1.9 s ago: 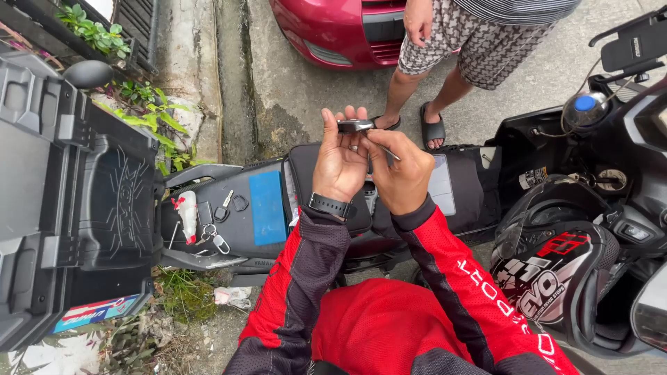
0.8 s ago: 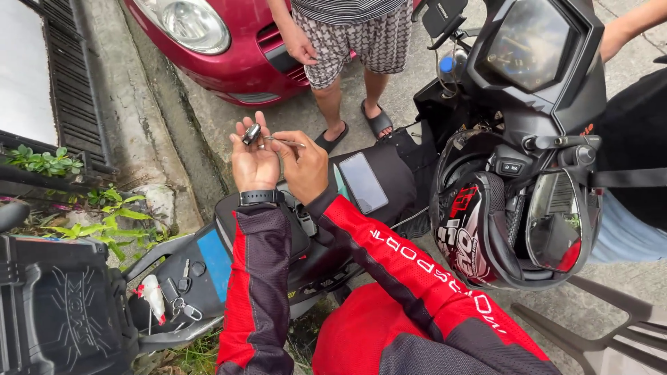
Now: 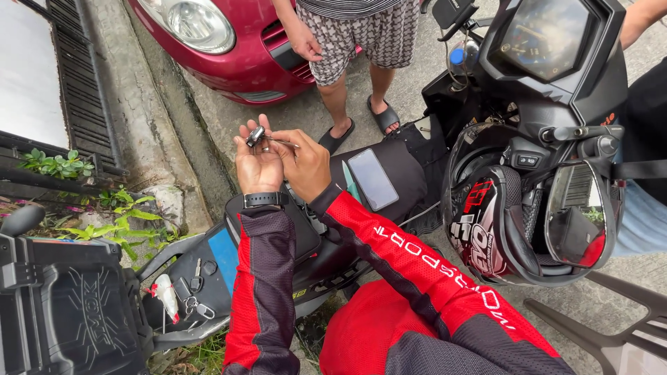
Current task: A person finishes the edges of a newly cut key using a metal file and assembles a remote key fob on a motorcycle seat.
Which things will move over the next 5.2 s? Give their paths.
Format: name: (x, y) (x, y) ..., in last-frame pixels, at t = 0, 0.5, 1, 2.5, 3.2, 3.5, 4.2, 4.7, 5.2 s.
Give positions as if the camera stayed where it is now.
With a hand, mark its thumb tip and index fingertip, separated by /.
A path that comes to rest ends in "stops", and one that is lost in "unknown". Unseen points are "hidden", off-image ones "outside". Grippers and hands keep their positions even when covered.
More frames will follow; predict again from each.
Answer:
black remote key fob: (255, 136) (257, 138) (250, 147) (267, 155) (263, 158) (247, 155) (259, 151) (259, 149) (228, 203)
thin metal file: (283, 143) (278, 144) (274, 154) (264, 173) (252, 180) (268, 164) (255, 170) (258, 165) (257, 186)
left hand: (235, 136)/(245, 126) (235, 138)/(246, 128) (236, 142)/(248, 137) (242, 155)/(258, 145) (238, 157)/(254, 147) (225, 158)/(245, 153) (233, 150)/(250, 137) (232, 148)/(250, 137) (201, 200)/(218, 190)
right hand: (274, 140)/(272, 136) (268, 141)/(265, 137) (264, 155)/(260, 146) (265, 165)/(263, 164) (259, 171)/(253, 166) (279, 160)/(279, 155) (258, 162)/(260, 160) (259, 159)/(256, 155) (270, 178)/(269, 178)

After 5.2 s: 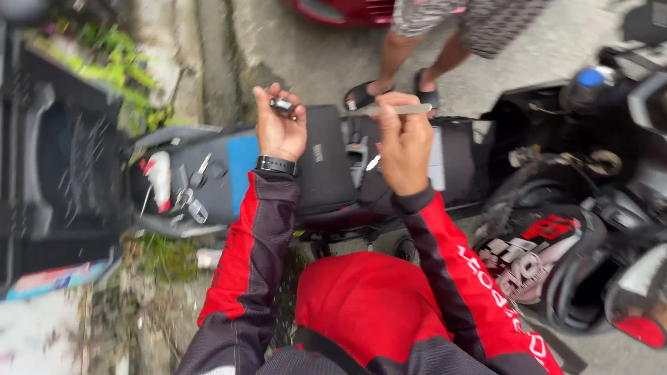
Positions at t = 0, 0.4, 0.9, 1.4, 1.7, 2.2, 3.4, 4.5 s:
black remote key fob: (281, 106) (177, 222) (166, 236) (215, 190) (264, 177) (238, 197) (323, 123) (339, 143)
thin metal file: (391, 109) hidden hidden hidden (224, 184) stops
red circuit board with coin battery: (382, 152) (382, 152) (382, 152) (382, 152) (382, 152) (382, 152) (328, 138) (339, 148)
left hand: (254, 89)/(277, 86) (159, 218)/(172, 213) (158, 220)/(163, 222) (196, 186)/(210, 176) (243, 168)/(268, 162) (216, 191)/(240, 179) (296, 110)/(322, 89) (318, 120)/(348, 105)
right hand: (386, 105)/(379, 105) (232, 170)/(238, 166) (216, 173)/(220, 177) (401, 176)/(402, 174) (373, 165)/(370, 159) (392, 153)/(394, 152) (328, 149)/(335, 132) (347, 147)/(344, 133)

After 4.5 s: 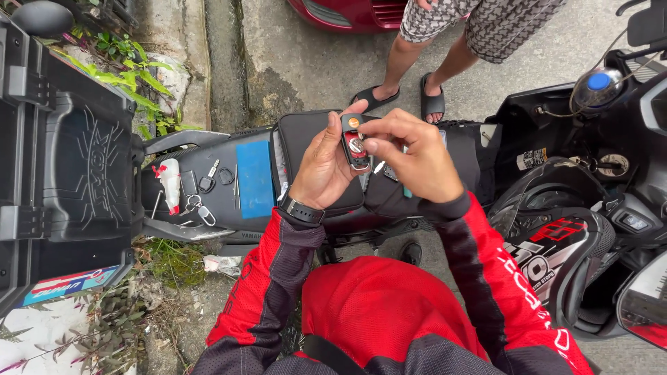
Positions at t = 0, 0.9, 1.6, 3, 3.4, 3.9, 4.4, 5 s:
black remote key fob: (354, 140) (367, 152) (358, 151) (317, 158) (332, 158) (338, 159) (356, 164) (356, 173)
red circuit board with coin battery: (355, 144) (363, 159) (359, 155) (318, 160) (333, 163) (341, 166) (359, 177) (356, 179)
black key fob back cover: (391, 173) hidden hidden (396, 157) (388, 158) (391, 183) (400, 182) (407, 182)
left hand: (334, 117)/(362, 103) (358, 133)/(377, 121) (360, 163)/(358, 122) (309, 160)/(317, 131) (339, 172)/(328, 126) (342, 165)/(337, 130) (349, 167)/(353, 135) (358, 185)/(355, 144)
right hand: (364, 142)/(360, 129) (368, 164)/(367, 160) (367, 160)/(375, 155) (390, 160)/(391, 151) (387, 162)/(381, 151) (398, 186)/(409, 178) (367, 174)/(360, 164) (365, 182)/(360, 172)

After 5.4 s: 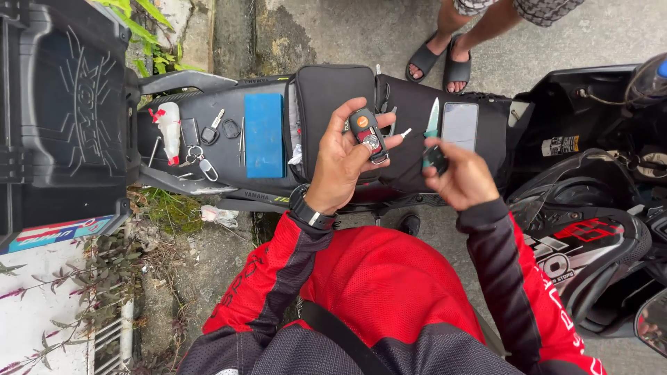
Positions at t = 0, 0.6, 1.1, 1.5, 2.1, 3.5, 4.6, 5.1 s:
black remote key fob: (368, 134) (388, 137) (381, 150) (375, 141) (241, 183) (178, 115) (402, 118) (399, 121)
thin metal file: (242, 142) (242, 142) (242, 142) (242, 142) (242, 142) hidden (488, 172) (480, 173)
red circuit board with coin battery: (369, 141) (389, 144) (382, 156) (378, 147) (244, 183) (183, 120) (407, 128) (404, 128)
black key fob back cover: (435, 159) (418, 137) hidden hidden hidden (405, 156) stops
left hand: (373, 151)/(365, 102) (388, 152)/(386, 109) (381, 165)/(381, 118) (382, 156)/(370, 114) (247, 188)/(223, 171) (185, 124)/(150, 88) (412, 137)/(398, 79) (411, 140)/(400, 82)
right hand: (442, 143)/(427, 145) (395, 146)/(399, 129) (397, 156)/(396, 149) (440, 156)/(438, 155) (393, 149)/(402, 144) (269, 122)/(251, 117) (443, 151)/(446, 150) (437, 153)/(440, 151)

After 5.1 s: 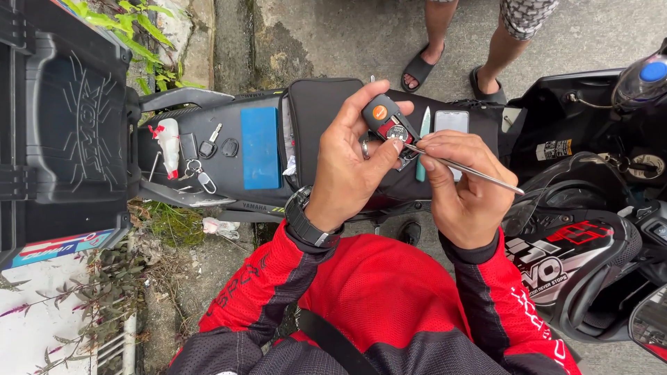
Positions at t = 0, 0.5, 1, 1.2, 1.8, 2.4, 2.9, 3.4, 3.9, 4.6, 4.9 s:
black remote key fob: (389, 124) (386, 124) (386, 123) (384, 123) (386, 128) (382, 133) (388, 140) (384, 140) (381, 135) (385, 142) (388, 143)
thin metal file: (464, 169) (460, 166) (456, 163) (451, 164) (448, 158) (444, 166) (449, 137) (431, 159) (441, 149) (415, 184) (411, 192)
red circuit board with coin battery: (394, 130) (391, 129) (391, 129) (389, 129) (391, 135) (386, 139) (387, 145) (382, 142) (379, 137) (381, 143) (384, 143)
left hand: (401, 141)/(388, 87) (399, 135)/(381, 85) (396, 134)/(381, 85) (394, 134)/(379, 86) (394, 140)/(386, 92) (391, 146)/(379, 94) (390, 150)/(394, 101) (385, 147)/(391, 106) (378, 142)/(386, 106) (384, 151)/(388, 114) (389, 154)/(391, 115)
right hand: (426, 153)/(429, 151) (424, 151)/(428, 152) (422, 148)/(425, 146) (420, 148)/(422, 147) (418, 149)/(419, 148) (416, 152)/(418, 151) (406, 131)/(409, 127) (393, 141)/(393, 137) (414, 133)/(420, 133) (400, 161)/(387, 153) (397, 169)/(387, 153)

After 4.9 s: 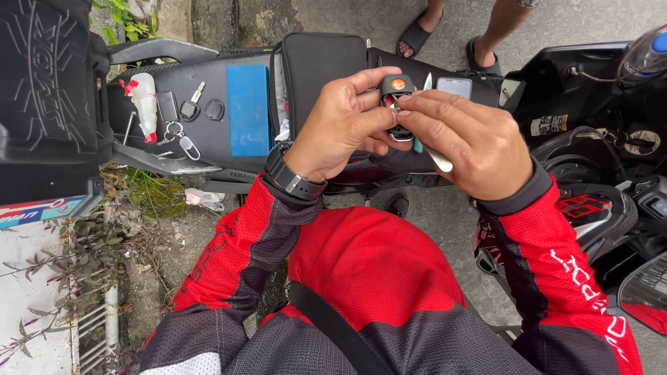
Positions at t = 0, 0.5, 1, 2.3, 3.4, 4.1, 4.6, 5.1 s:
black remote key fob: (398, 103) (387, 97) (351, 99) (338, 101) (369, 96) (374, 95) (374, 100) (376, 101)
thin metal file: (434, 153) (438, 141) (436, 88) (394, 82) stops
red circuit board with coin battery: (393, 103) (386, 100) (352, 104) (341, 107) hidden hidden (379, 103) hidden
black key fob back cover: (404, 126) (404, 126) (404, 126) (399, 107) (370, 94) (372, 94) (386, 95) (378, 97)
left hand: (401, 115)/(402, 73) (393, 107)/(388, 70) (357, 113)/(344, 69) (341, 112)/(328, 70) (368, 112)/(357, 73) (372, 107)/(363, 71) (372, 111)/(363, 76) (375, 112)/(362, 75)
right hand: (411, 130)/(400, 112) (415, 125)/(397, 115) (428, 104)/(440, 114) (418, 113)/(410, 102) (378, 110)/(382, 99) (384, 112)/(387, 96) (401, 102)/(398, 95) (390, 107)/(393, 96)

